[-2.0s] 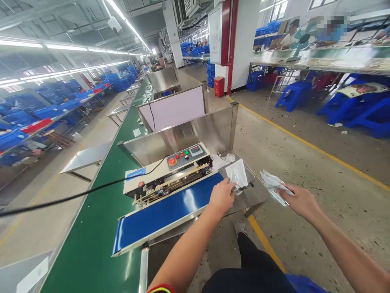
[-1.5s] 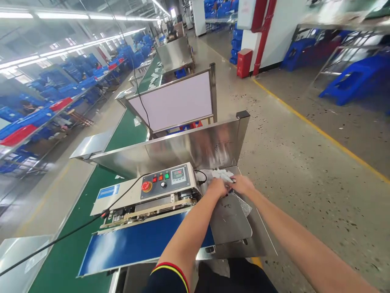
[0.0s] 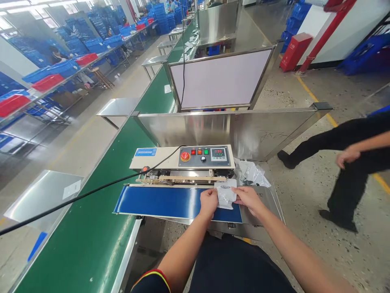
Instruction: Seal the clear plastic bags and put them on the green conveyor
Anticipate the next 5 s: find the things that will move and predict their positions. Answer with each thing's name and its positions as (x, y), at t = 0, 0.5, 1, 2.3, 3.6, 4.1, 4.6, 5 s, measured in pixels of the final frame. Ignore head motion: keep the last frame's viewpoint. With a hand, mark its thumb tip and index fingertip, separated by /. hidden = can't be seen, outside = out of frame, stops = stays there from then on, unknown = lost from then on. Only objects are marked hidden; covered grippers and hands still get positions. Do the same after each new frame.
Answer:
clear plastic bag: (225, 195) (200, 190) (134, 176) (134, 176) (134, 176) hidden hidden hidden
clear plastic bag: hidden (248, 169) (258, 186) (197, 194) (131, 190) hidden hidden hidden
clear plastic bag: hidden hidden hidden (244, 170) (244, 199) (210, 193) (137, 185) (137, 185)
clear plastic bag: hidden hidden hidden hidden hidden (256, 175) (261, 174) (258, 188)
left hand: (218, 186)/(220, 194) (207, 197)/(208, 194) (246, 191)/(253, 191) (199, 199)/(199, 196) (234, 186)/(234, 198) (197, 191)/(196, 189) (211, 200)/(211, 198) (246, 187)/(251, 189)
right hand: (229, 187)/(232, 193) (248, 173)/(255, 174) (267, 184)/(265, 192) (244, 176)/(249, 176) (250, 192)/(252, 197) (255, 178)/(254, 178) (267, 173)/(263, 174) (261, 190)/(256, 191)

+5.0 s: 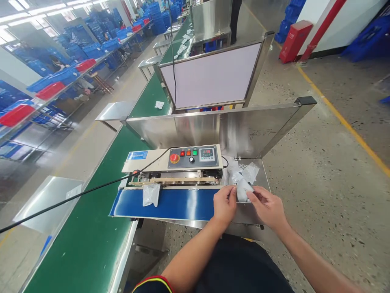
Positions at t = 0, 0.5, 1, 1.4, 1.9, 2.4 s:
clear plastic bag: (244, 188) (238, 200) (212, 195) (187, 194) (160, 195) (160, 195)
clear plastic bag: hidden hidden hidden (233, 175) (243, 177) (235, 202)
left hand: (235, 187)/(241, 188) (228, 189)/(229, 194) (205, 187)/(207, 191) (184, 202)/(181, 200) (230, 191)/(228, 184) (231, 194)/(229, 196)
right hand: (249, 190)/(245, 191) (246, 187)/(247, 191) (229, 180)/(229, 182) (237, 180)/(232, 179) (250, 179)/(253, 182) (243, 198)/(241, 199)

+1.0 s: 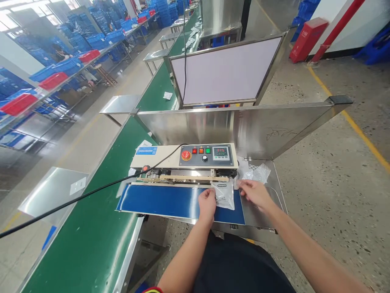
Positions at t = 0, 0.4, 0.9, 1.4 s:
clear plastic bag: (224, 195) (198, 193) (170, 192) (170, 192)
clear plastic bag: hidden (242, 175) (256, 178) (248, 203)
left hand: (215, 187)/(216, 190) (194, 201)/(189, 198) (243, 192)/(240, 184) (244, 195)/(240, 197)
right hand: (239, 180)/(239, 182) (246, 180)/(241, 179) (265, 180)/(267, 184) (259, 200)/(254, 200)

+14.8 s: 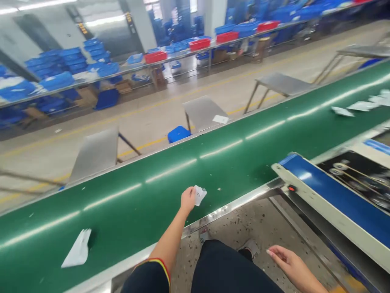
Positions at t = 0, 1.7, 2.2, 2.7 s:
clear plastic bag: (199, 195) hidden hidden outside

